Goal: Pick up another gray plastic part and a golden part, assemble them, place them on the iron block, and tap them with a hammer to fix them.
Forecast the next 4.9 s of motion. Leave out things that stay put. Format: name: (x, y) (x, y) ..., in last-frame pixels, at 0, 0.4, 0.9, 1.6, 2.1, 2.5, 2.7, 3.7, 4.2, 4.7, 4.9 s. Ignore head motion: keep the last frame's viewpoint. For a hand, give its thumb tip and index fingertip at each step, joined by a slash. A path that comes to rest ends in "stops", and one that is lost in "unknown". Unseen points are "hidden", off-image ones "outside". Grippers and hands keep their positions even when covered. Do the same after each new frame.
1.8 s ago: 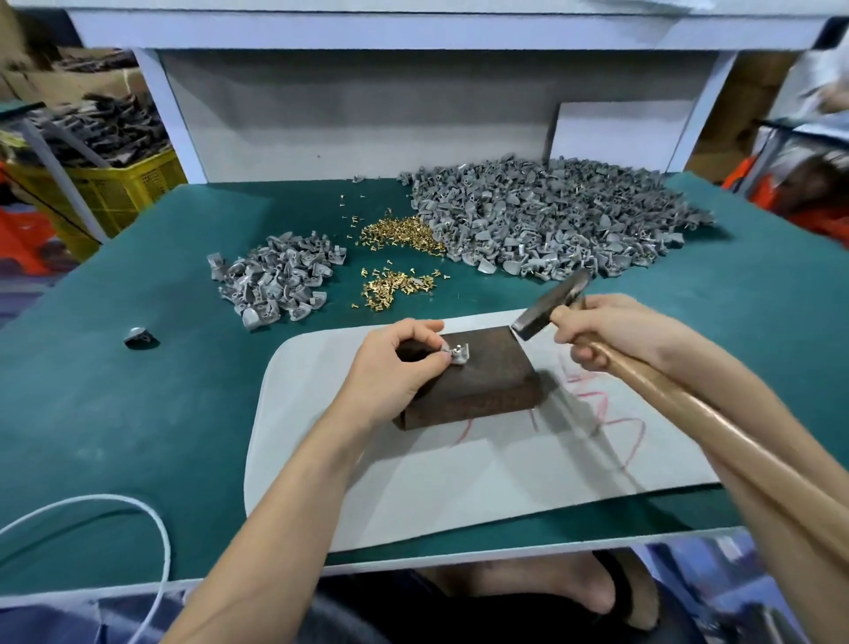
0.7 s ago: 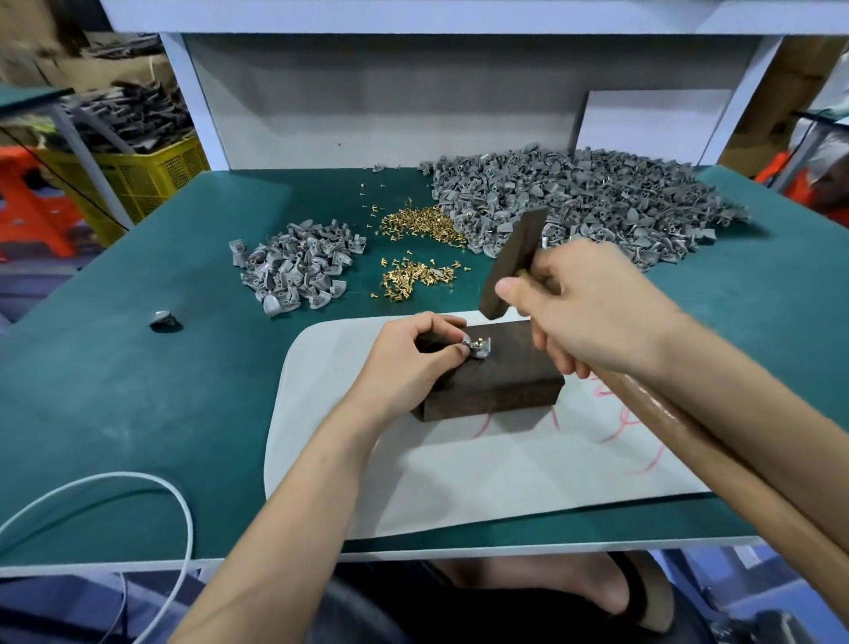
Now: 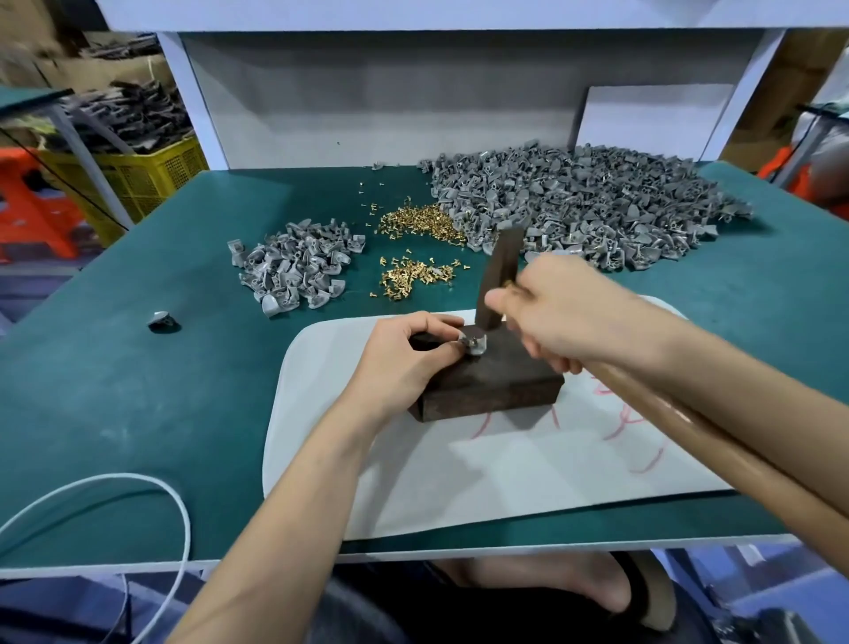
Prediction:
wooden-handled hammer: (643, 401) (641, 407) (643, 392) (638, 408) (603, 399) (608, 403) (617, 389) (650, 370) (634, 374) (632, 387) (634, 388)
gray plastic part with golden pin: (474, 343) (474, 344) (475, 336) (471, 337) (471, 338) (472, 340) (472, 338) (475, 340) (475, 337) (454, 319) (462, 318)
left hand: (466, 345)/(467, 344) (465, 346)/(465, 346) (464, 337)/(465, 344) (458, 343)/(454, 343) (459, 349)/(456, 338) (462, 345)/(459, 337) (459, 347)/(457, 341) (460, 340)/(468, 343) (463, 334)/(469, 342) (446, 322)/(447, 312) (447, 328)/(455, 317)
right hand: (490, 290)/(522, 340) (484, 294)/(517, 339) (539, 278)/(548, 315) (547, 299)/(552, 337) (473, 290)/(500, 325) (475, 293)/(504, 326) (481, 276)/(513, 313) (561, 248)/(566, 282) (566, 271)/(568, 300) (556, 276)/(556, 306) (557, 276)/(555, 306)

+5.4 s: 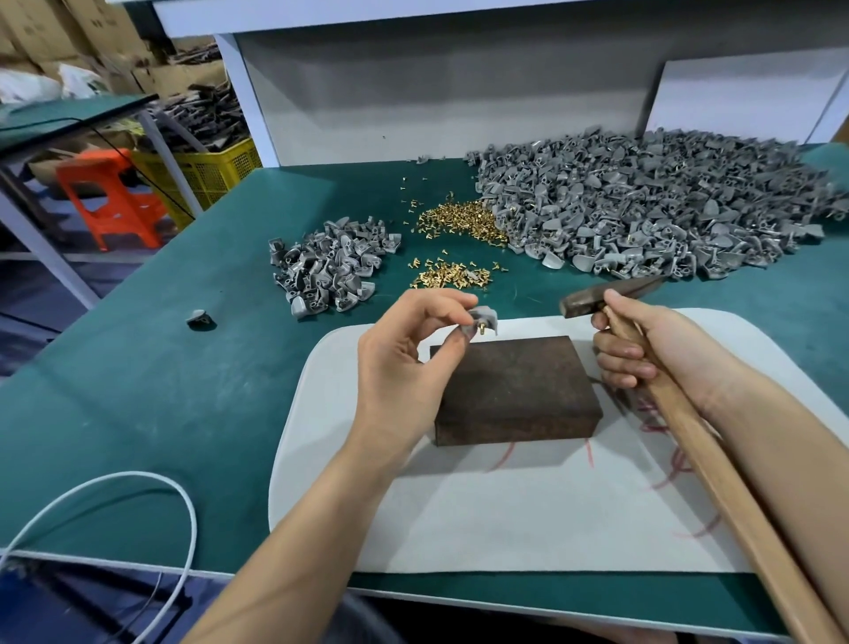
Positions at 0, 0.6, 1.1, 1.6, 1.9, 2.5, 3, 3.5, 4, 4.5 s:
wooden-handled hammer: (686, 425) (681, 429) (681, 443) (688, 448) stops
gray plastic part with golden pin: (482, 320) (484, 324) (498, 348) (512, 350) (509, 343) (512, 349) (583, 271) hidden hidden hidden
left hand: (468, 330)/(470, 325) (466, 331)/(473, 323) (482, 340)/(483, 324) (499, 344)/(500, 334) (498, 346)/(504, 328) (508, 356)/(514, 330) (486, 333)/(493, 313) (401, 300)/(405, 275) (386, 289)/(394, 292) (349, 279)/(365, 276)
right hand: (596, 290)/(596, 324) (588, 298)/(586, 329) (616, 305)/(637, 319) (531, 348)/(512, 338) (522, 352)/(512, 331) (523, 355)/(519, 345) (589, 275)/(588, 269) (627, 280)/(625, 243) (614, 281)/(613, 255) (609, 279)/(608, 258)

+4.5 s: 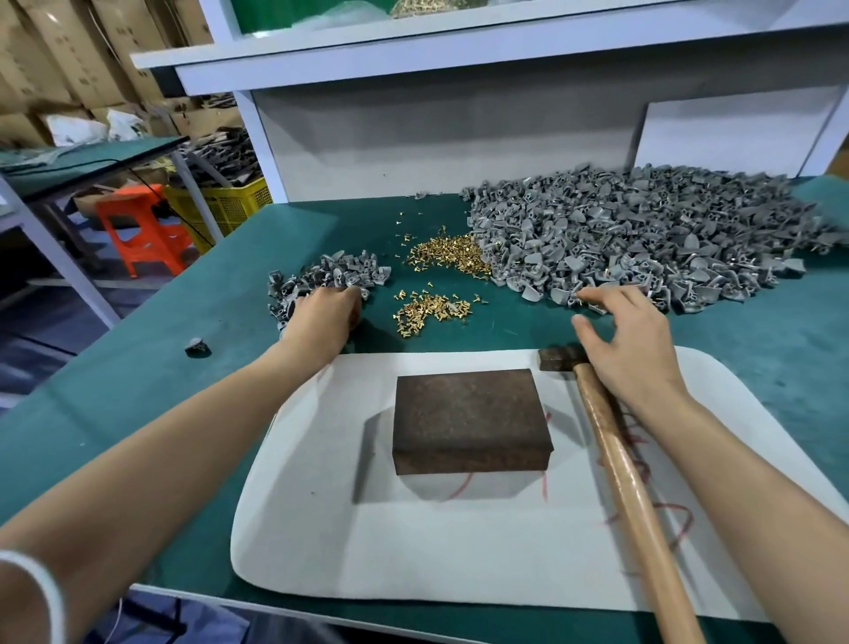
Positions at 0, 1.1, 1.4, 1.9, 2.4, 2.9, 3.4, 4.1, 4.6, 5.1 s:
gray plastic part: hidden (505, 347) (501, 342) (410, 278) (490, 337) (494, 338) (498, 330) (503, 337) (502, 343) (504, 345)
small golden pin: hidden hidden (519, 331) (521, 332) (494, 348) (506, 339) (509, 333) (509, 342) (508, 345) (509, 349)
left hand: (335, 310)/(350, 308) (499, 335)/(504, 327) (497, 329)/(500, 325) (405, 284)/(410, 272) (490, 347)/(499, 323) (497, 350)/(504, 326) (494, 344)/(500, 317) (499, 351)/(505, 324) (498, 356)/(497, 333) (499, 361)/(502, 339)
right hand: (577, 314)/(577, 293) (512, 335)/(510, 329) (526, 332)/(524, 330) (527, 336)/(524, 335) (499, 349)/(499, 349) (506, 339)/(510, 338) (510, 337)/(513, 338) (511, 338)/(514, 341) (509, 343)/(511, 348) (509, 349)/(515, 355)

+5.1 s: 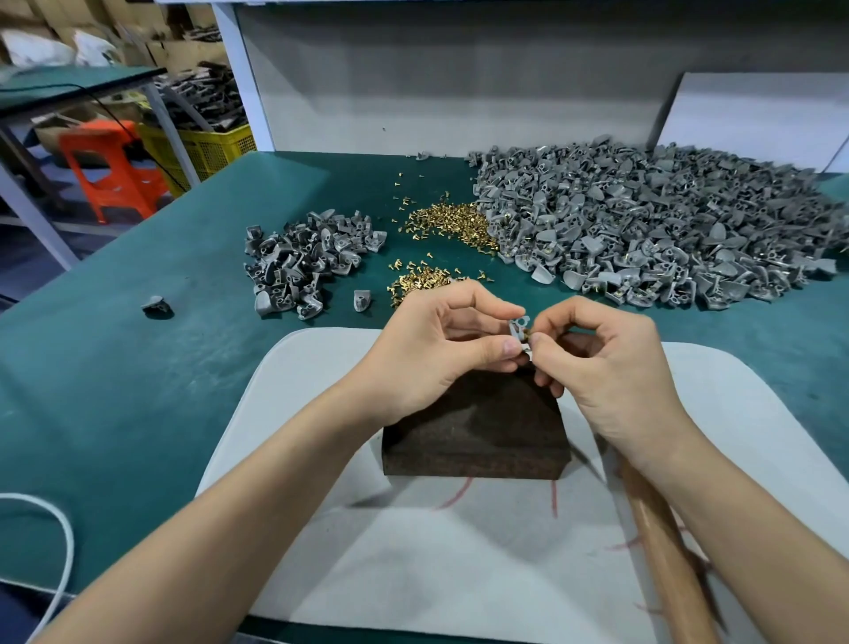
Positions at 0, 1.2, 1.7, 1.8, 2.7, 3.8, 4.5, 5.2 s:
wooden-handled hammer: (645, 497) (645, 497) (645, 497) (645, 497) (645, 497) (707, 454) (708, 541) (715, 583)
gray plastic part: (520, 332) (520, 331) (521, 331) (522, 332) (521, 336) (530, 331) (493, 387) (492, 388)
small golden pin: (527, 337) (527, 335) (526, 338) (527, 339) (523, 342) (528, 323) (491, 383) (493, 382)
left hand: (514, 352)/(520, 325) (514, 349)/(522, 320) (517, 347)/(524, 317) (515, 348)/(525, 320) (510, 349)/(524, 317) (518, 340)/(519, 327) (481, 383)/(480, 383) (475, 384)/(478, 380)
right hand: (524, 337)/(533, 345) (527, 330)/(528, 343) (526, 332)/(524, 343) (525, 335)/(526, 348) (521, 336)/(526, 354) (592, 324)/(606, 342) (556, 326)/(561, 362) (538, 325)/(569, 358)

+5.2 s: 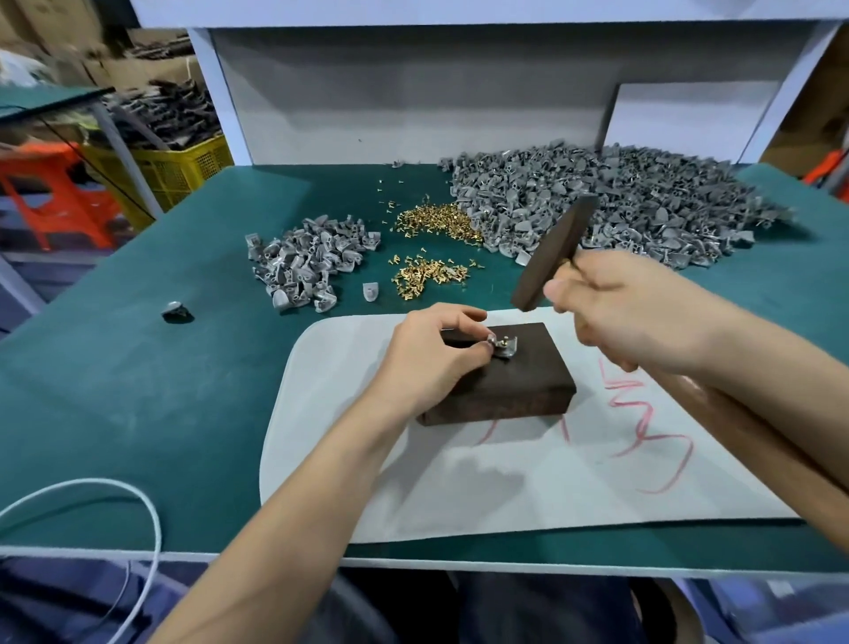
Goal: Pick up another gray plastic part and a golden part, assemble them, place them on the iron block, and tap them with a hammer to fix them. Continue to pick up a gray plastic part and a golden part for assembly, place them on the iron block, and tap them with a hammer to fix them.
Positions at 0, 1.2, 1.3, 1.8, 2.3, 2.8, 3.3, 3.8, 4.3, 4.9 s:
wooden-handled hammer: (696, 401) (676, 393) (664, 410) (673, 386) (668, 393) (665, 392) (670, 378) (647, 392) (656, 393) (654, 401)
gray plastic part: (504, 347) (505, 346) (503, 346) (505, 343) (506, 336) (505, 346) (502, 339) (534, 162) hidden hidden
left hand: (489, 345)/(492, 342) (490, 346)/(492, 340) (490, 346)/(491, 340) (495, 346)/(495, 340) (494, 339)/(496, 339) (488, 347)/(491, 343) (487, 340)/(487, 345) (535, 153)/(540, 169) (444, 267)/(451, 271) (350, 275)/(354, 270)
right hand: (544, 284)/(572, 303) (532, 294)/(557, 325) (533, 293)/(559, 326) (529, 294)/(556, 324) (534, 298)/(556, 323) (522, 296)/(548, 334) (591, 260)/(597, 285) (587, 294)/(604, 323) stops

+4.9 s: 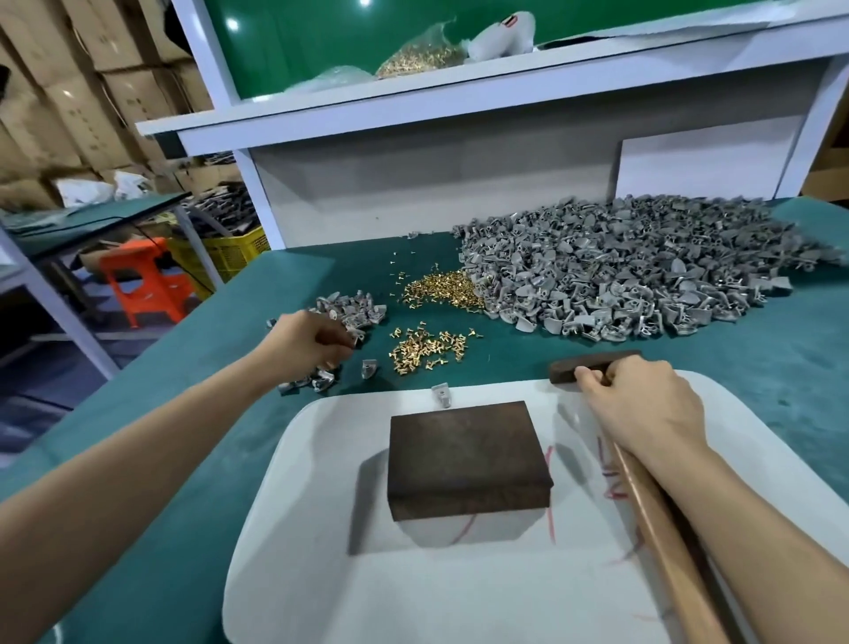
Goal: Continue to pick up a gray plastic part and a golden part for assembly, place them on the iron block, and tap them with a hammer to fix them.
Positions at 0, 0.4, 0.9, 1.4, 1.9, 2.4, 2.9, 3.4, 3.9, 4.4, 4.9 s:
gray plastic part: (442, 394) (442, 394) (442, 394) (442, 394) (445, 397) (466, 361) (502, 398) (496, 388) (492, 393) (494, 366) (498, 371)
left hand: (346, 354)/(350, 348) (390, 355)/(396, 351) (390, 358)/(388, 343) (442, 353)/(454, 347) (448, 386)/(450, 391) (460, 356)/(465, 361) (496, 388)/(504, 383) (491, 392)/(498, 361) (494, 382)/(483, 374) (493, 373)/(505, 351) (498, 388)/(493, 362)
right hand: (588, 358)/(609, 388) (587, 360)/(613, 391) (588, 360)/(611, 390) (585, 359)/(607, 384) (586, 361)/(613, 388) (546, 343)/(549, 332) (508, 378)/(502, 374) (513, 381)/(509, 379) (499, 388)/(498, 387) (506, 380)/(508, 381) (510, 373)/(510, 373)

